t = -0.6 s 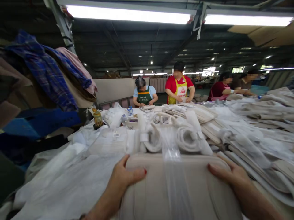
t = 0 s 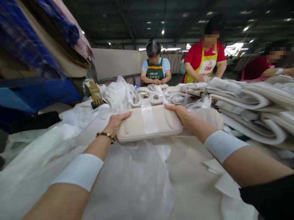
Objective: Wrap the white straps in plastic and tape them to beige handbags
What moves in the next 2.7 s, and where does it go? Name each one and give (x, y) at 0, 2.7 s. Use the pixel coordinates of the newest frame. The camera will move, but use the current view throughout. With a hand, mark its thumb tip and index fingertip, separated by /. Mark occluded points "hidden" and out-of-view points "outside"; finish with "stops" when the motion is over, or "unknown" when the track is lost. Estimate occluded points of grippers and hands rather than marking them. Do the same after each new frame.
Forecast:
beige handbag with taped white straps: (149, 121) (148, 131)
right hand: (165, 107)/(165, 111) (154, 147)/(148, 136)

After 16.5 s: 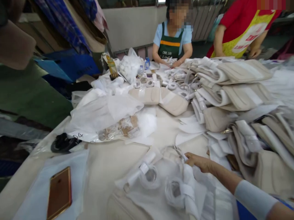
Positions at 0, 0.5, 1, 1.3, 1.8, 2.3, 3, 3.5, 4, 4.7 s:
beige handbag with coiled wrapped straps: (161, 194) (159, 214) outside outside outside outside outside outside outside outside
right hand: (190, 168)/(185, 166) (188, 166)/(189, 160) outside outside outside outside (182, 216)/outside (183, 209)/(186, 212) (182, 202)/(186, 204) outside

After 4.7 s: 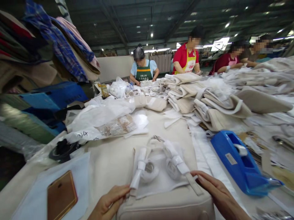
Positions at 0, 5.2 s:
left hand: (125, 196)/(132, 190) (148, 184)/(151, 184)

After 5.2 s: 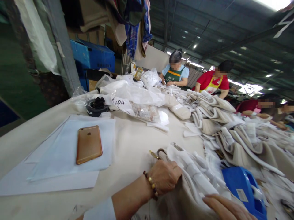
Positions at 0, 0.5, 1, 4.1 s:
beige handbag with coiled wrapped straps: (195, 193) (196, 193) (194, 190) (182, 190)
left hand: (174, 174)/(175, 176) (167, 174)/(169, 179) (173, 186)/(169, 191) unknown

